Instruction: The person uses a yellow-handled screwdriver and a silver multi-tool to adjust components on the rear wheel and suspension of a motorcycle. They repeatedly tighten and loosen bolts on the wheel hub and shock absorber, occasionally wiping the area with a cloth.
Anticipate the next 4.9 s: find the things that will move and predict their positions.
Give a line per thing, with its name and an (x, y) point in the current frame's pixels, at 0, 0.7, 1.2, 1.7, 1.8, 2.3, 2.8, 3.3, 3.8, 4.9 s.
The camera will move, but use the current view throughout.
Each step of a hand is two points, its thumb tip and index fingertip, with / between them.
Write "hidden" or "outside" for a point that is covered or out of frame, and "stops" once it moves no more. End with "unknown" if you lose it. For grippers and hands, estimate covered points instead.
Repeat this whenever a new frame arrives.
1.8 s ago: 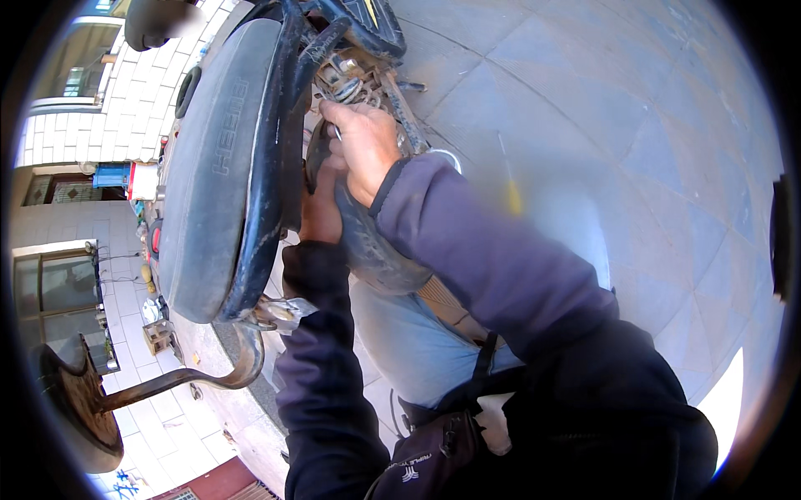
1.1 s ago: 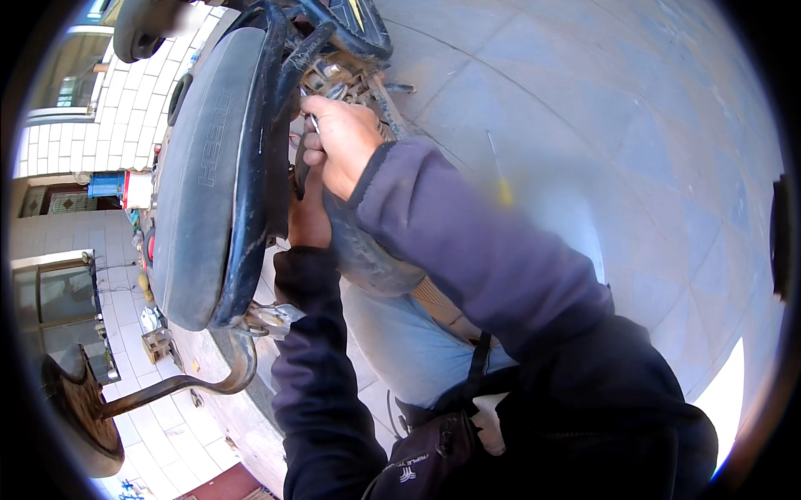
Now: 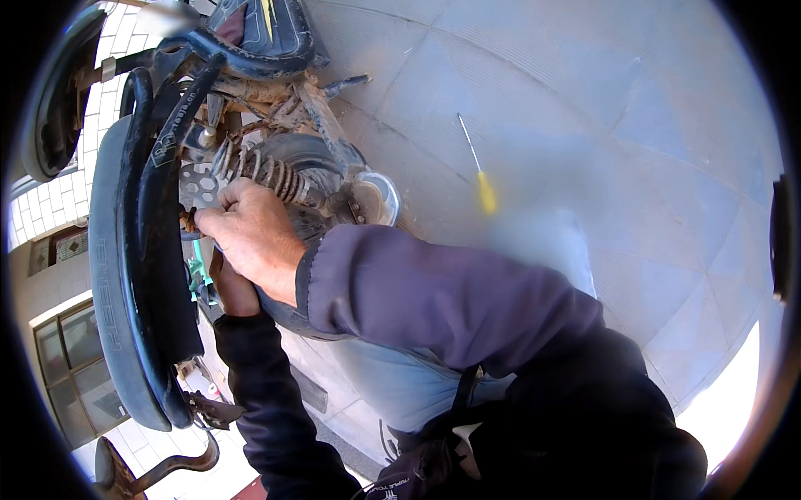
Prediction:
silver flat multi-hole wrench: (204, 200) (196, 198) (213, 206) (218, 214) (224, 210) (208, 205) (211, 194) (219, 197) (213, 188) (240, 183)
right hand: (204, 216)/(215, 214) (192, 200)/(205, 210) (208, 222)/(220, 203) (226, 217)/(234, 233) (231, 208)/(237, 226) (219, 193)/(215, 210) (219, 184)/(212, 201) (227, 185)/(228, 204) (220, 174)/(218, 193) (240, 196)/(254, 185)

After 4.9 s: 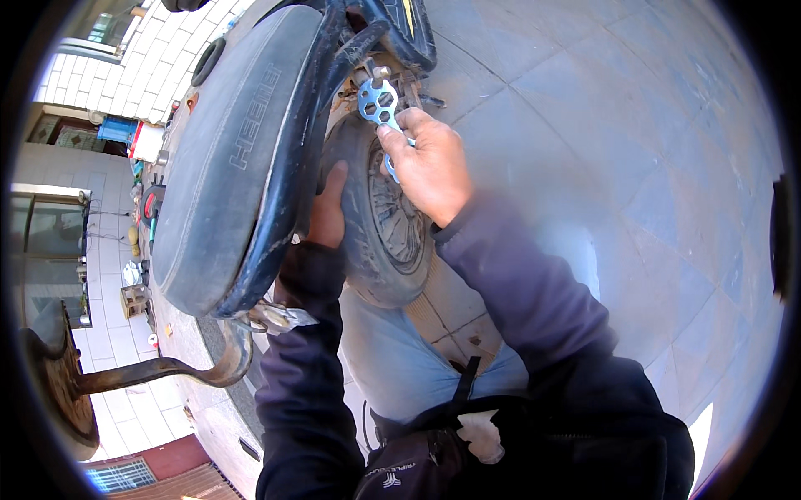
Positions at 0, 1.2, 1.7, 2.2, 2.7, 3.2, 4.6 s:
silver flat multi-hole wrench: (386, 121) (371, 115) (369, 106) (366, 114) (371, 150) (353, 130) (344, 110)
right hand: (386, 130)/(391, 130) (371, 112)/(363, 131) (373, 105)/(365, 119) (370, 120)/(369, 131) (370, 152)/(369, 160) (358, 118)/(356, 138) (353, 93)/(343, 105)

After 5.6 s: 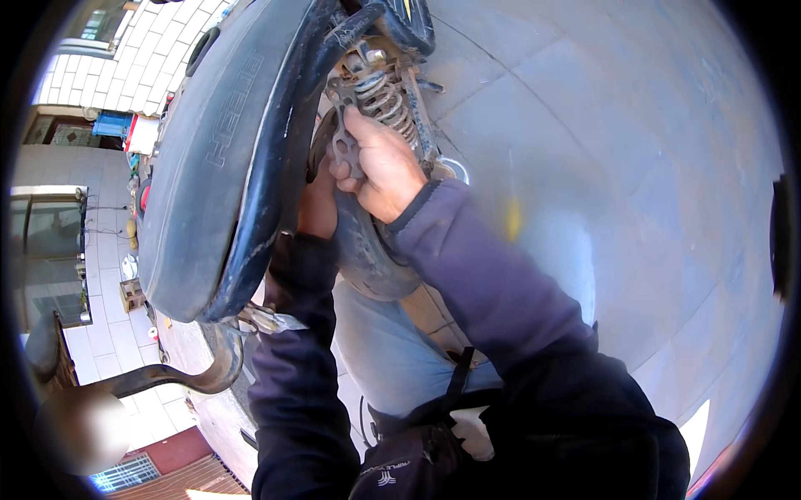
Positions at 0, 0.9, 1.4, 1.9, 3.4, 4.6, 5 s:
silver flat multi-hole wrench: (343, 127) (396, 112) (401, 99) (369, 80) (330, 116) (327, 69) (331, 79)
left hand: (329, 155)/(329, 145) (340, 150)/(324, 140) (341, 149)/(317, 132) (337, 147)/(317, 135) (325, 157)/(327, 139) (331, 170)/(317, 157) (336, 174)/(322, 160)
right hand: (350, 107)/(343, 128) (410, 142)/(410, 130) (418, 114)/(429, 110) (365, 94)/(374, 73) (341, 124)/(331, 128) (346, 68)/(327, 73) (349, 75)/(332, 81)

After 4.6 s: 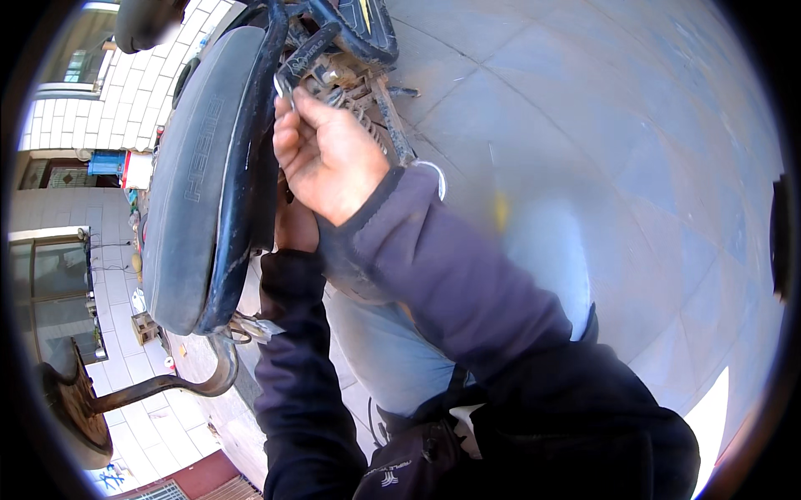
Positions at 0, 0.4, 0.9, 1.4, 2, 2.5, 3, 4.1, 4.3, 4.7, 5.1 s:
silver flat multi-hole wrench: (288, 96) (295, 104) (293, 154) (391, 107) (403, 127) (475, 155) (449, 184) (407, 173) (402, 173) (402, 180) (401, 171)
left hand: (314, 187)/(300, 176) (320, 190)/(305, 178) (303, 178)/(302, 164) (308, 166)/(301, 162) (312, 163)/(307, 160) (311, 165)/(305, 166) (309, 167)/(303, 169) (310, 166)/(300, 164) (309, 165)/(303, 166) (309, 166)/(303, 167) (311, 163)/(297, 162)
right hand: (304, 93)/(289, 100) (311, 98)/(296, 106) (302, 145)/(296, 151) (403, 117)/(393, 110) (415, 126)/(402, 125) (486, 156)/(484, 159) (461, 187)/(456, 182) (405, 189)/(410, 175) (394, 192)/(408, 174) (393, 197)/(408, 176) (401, 182)/(416, 182)

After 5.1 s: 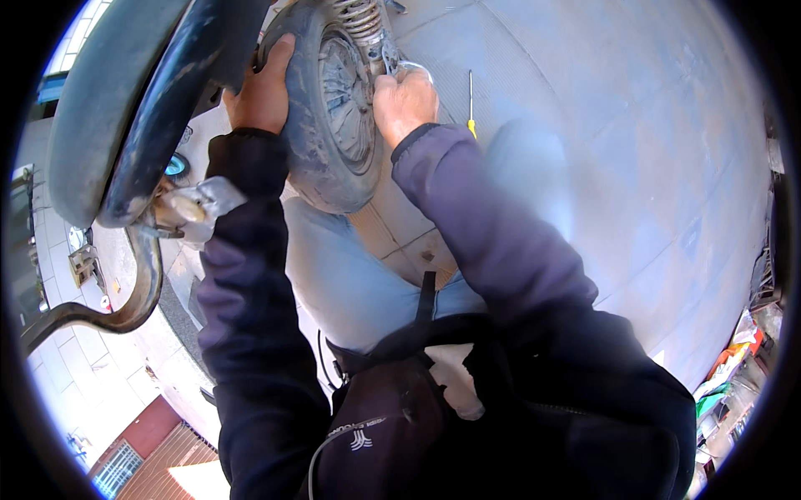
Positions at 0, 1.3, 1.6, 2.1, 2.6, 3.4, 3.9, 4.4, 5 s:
right hand: (386, 80)/(400, 85) (386, 76)/(399, 87) (390, 82)/(397, 92) (390, 78)/(399, 91) (403, 90)/(407, 93) (374, 72)/(380, 85) (393, 65)/(388, 94) (381, 70)/(379, 93) (375, 66)/(365, 90)

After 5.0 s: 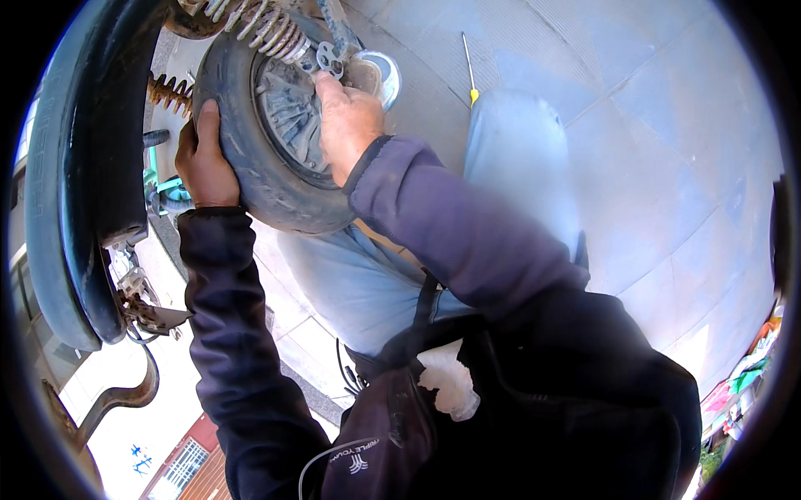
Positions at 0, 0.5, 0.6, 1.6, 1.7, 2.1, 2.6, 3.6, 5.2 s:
silver flat multi-hole wrench: (328, 71) (334, 81) (337, 81) (382, 79) (381, 79) (359, 90) (348, 89) (345, 86) (338, 91)
right hand: (323, 76)/(320, 104) (336, 74)/(336, 107) (332, 75)/(340, 104) (380, 80)/(375, 92) (390, 74)/(374, 94) (368, 67)/(356, 109) (354, 79)/(355, 108) (352, 74)/(359, 108) (344, 78)/(340, 113)

